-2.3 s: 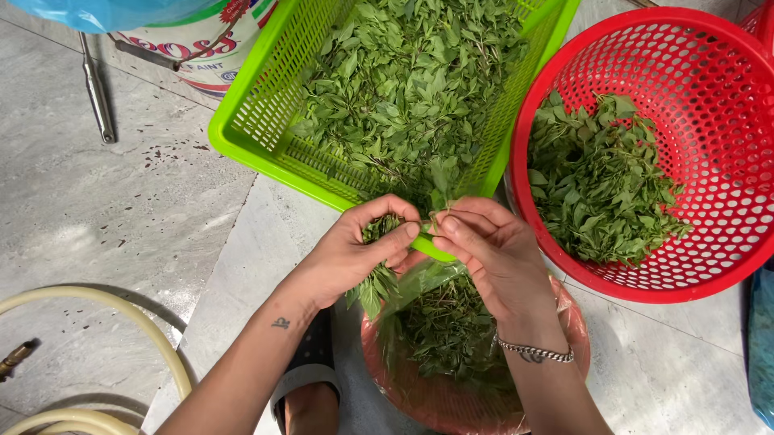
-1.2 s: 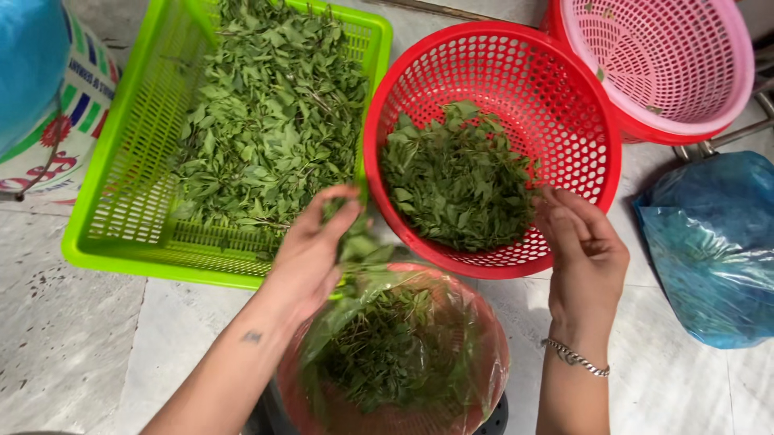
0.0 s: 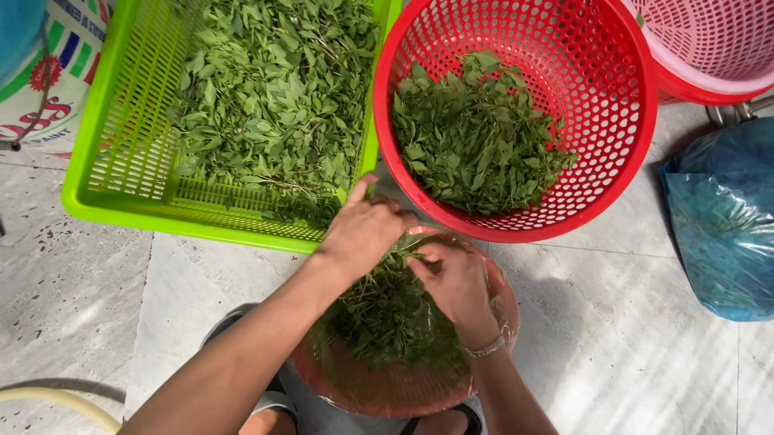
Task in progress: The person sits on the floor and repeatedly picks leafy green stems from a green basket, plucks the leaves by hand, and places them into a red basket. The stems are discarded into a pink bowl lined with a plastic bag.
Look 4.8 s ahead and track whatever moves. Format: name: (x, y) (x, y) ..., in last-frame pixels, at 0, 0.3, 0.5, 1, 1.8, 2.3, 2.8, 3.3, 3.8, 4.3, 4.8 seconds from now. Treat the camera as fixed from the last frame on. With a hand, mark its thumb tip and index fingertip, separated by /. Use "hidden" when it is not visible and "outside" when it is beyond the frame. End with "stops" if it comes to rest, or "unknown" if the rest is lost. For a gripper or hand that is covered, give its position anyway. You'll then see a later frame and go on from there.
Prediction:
pink bowl lined with a plastic bag: (403, 324) (403, 324) (403, 324) (403, 324) (403, 324) (403, 324) (403, 324) (403, 324) (362, 347) stops
left hand: (382, 238)/(399, 233) (387, 238)/(400, 237) (401, 251)/(409, 231) (386, 231)/(399, 235) (459, 185)/(466, 163) (406, 208)/(416, 204) (380, 317)/(386, 270) (368, 360)/(387, 335) (268, 339)/(262, 294) (268, 337)/(266, 290) (277, 321)/(287, 276)
right hand: (407, 264)/(415, 256) (505, 231)/(505, 231) (517, 222)/(531, 207) (427, 281)/(430, 265) (435, 258)/(434, 251) (539, 202)/(534, 199) (453, 284)/(448, 271) (446, 313)/(438, 293) (453, 340)/(463, 314) (407, 229)/(413, 214) (409, 282)/(413, 277)

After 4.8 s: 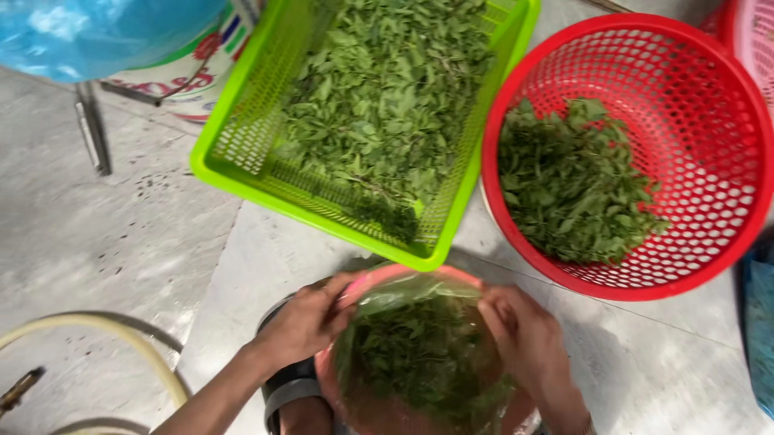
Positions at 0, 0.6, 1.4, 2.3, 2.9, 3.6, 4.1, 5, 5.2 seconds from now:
pink bowl lined with a plastic bag: (423, 358) (438, 348) stops
small leafy herb sprig: hidden hidden (385, 209) (379, 202) (420, 216) (427, 222) (418, 205) hidden hidden
left hand: (348, 314)/(364, 273) (368, 255)/(358, 261) (378, 256)/(377, 240) (366, 249)/(360, 231) (398, 230)/(401, 207) (423, 236)/(414, 216) (407, 221)/(407, 216) (478, 150)/(485, 126) (362, 177)/(351, 191)
right hand: (483, 308)/(487, 305) (519, 347)/(530, 330) (458, 239)/(455, 235) (396, 204)/(394, 198) (417, 238)/(428, 180) (421, 241)/(425, 182) (427, 258)/(442, 189) (426, 266)/(416, 255) (426, 212)/(422, 209)

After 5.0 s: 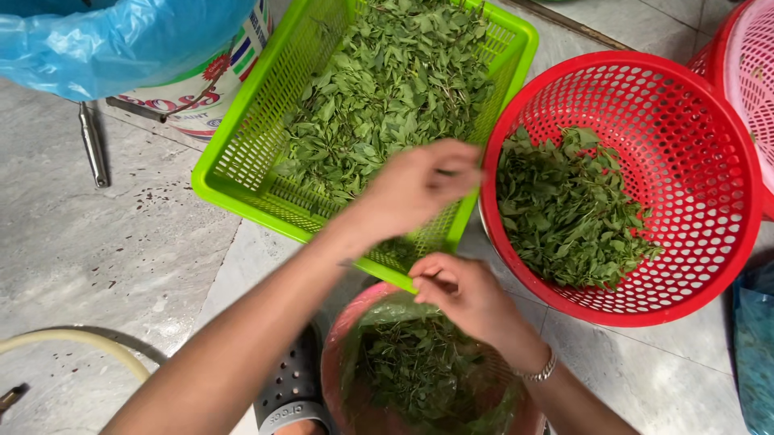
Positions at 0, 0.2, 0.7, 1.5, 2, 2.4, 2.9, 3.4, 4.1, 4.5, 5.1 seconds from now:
handful of leafy herb sprigs: hidden hidden hidden (398, 252) (417, 270) (420, 285) (416, 274) (415, 276) (405, 271) (400, 273) (403, 285)
left hand: (476, 180)/(482, 157) (361, 200)/(350, 213) (348, 206)/(338, 215) (381, 211)/(431, 204) (403, 233)/(453, 231) (428, 263)/(451, 245) (412, 251)/(426, 242) (407, 244)/(428, 246) (437, 275)/(441, 278) (427, 264)/(430, 256) (400, 235)/(460, 259)
right hand: (423, 290)/(412, 278) (424, 235)/(419, 231) (404, 231)/(367, 220) (416, 287)/(397, 239) (437, 289)/(435, 276) (431, 294)/(443, 283) (479, 270)/(475, 260) (477, 274)/(467, 258) (458, 294)/(458, 282) (463, 301)/(469, 304) (593, 224)/(556, 219)

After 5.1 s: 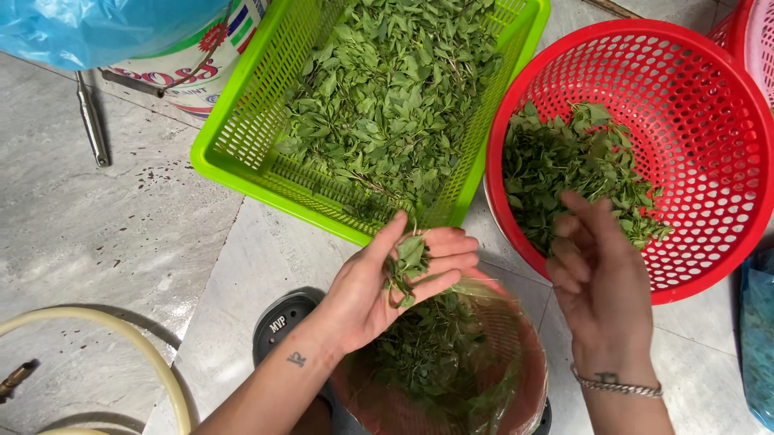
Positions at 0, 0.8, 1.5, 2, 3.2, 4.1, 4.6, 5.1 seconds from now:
handful of leafy herb sprigs: (406, 263) (410, 274) (397, 268) (406, 272) (403, 282) (395, 263) (411, 293) (408, 273)
left hand: (403, 212)/(465, 237) (409, 221)/(458, 254) (391, 211)/(446, 233) (398, 217)/(450, 237) (441, 259)/(454, 259) (374, 207)/(444, 217) (398, 223)/(462, 268) (418, 239)/(433, 255)
right hand: (603, 201)/(565, 196) (461, 262)/(456, 253) (469, 271)/(465, 258) (401, 301)/(410, 278) (469, 251)/(460, 240) (521, 228)/(503, 209) (442, 253)/(430, 250) (469, 252)/(464, 251)

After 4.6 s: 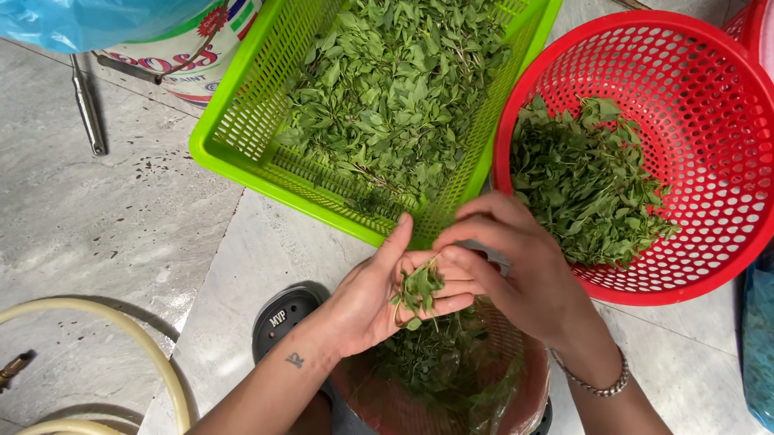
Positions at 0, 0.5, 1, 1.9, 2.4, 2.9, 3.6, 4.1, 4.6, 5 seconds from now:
handful of leafy herb sprigs: (418, 290) (415, 269) (403, 261) (404, 254) (398, 253) (394, 251) (387, 248) (382, 249) (380, 251) (376, 248)
left hand: (406, 218)/(470, 265) (427, 235)/(442, 252) (452, 274)/(454, 281) (406, 216)/(412, 228) (402, 220)/(415, 227) (401, 217)/(410, 223) (385, 214)/(396, 219) (383, 217)/(392, 219) (379, 219)/(391, 228) (373, 216)/(384, 220)
right hand: (452, 250)/(439, 246) (479, 249)/(474, 247) (459, 268)/(461, 269) (411, 288)/(423, 288) (410, 293)/(409, 288) (469, 266)/(448, 259) (479, 282)/(468, 284) (431, 317)/(439, 305) (438, 293)/(439, 285) (450, 304)/(451, 293)

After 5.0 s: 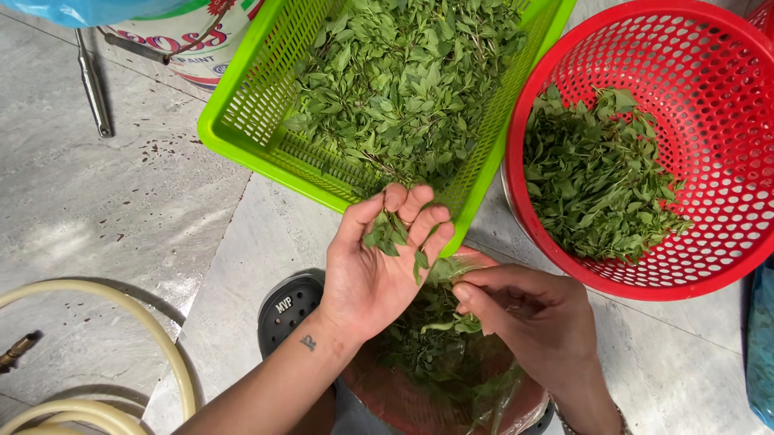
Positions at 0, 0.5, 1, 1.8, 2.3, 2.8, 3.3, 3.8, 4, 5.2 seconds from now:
handful of leafy herb sprigs: (387, 233) (397, 241) (402, 239) (419, 249) (410, 239) (469, 204) hidden hidden hidden hidden
left hand: (385, 201)/(397, 204) (396, 206)/(413, 213) (401, 205)/(417, 209) (429, 223)/(432, 218) (392, 193)/(419, 209) (443, 156)/(501, 141) (407, 184)/(403, 198) (378, 176)/(384, 166) (374, 172)/(386, 160) (464, 237)/(463, 223)
right hand: (460, 293)/(461, 282) (429, 294)/(432, 260) (437, 314)/(441, 306) (494, 253)/(490, 250) (472, 302)/(470, 299) (419, 373)/(441, 357) (422, 403)/(431, 374) (421, 398)/(428, 373) (420, 354)/(422, 321) (471, 231)/(468, 226)

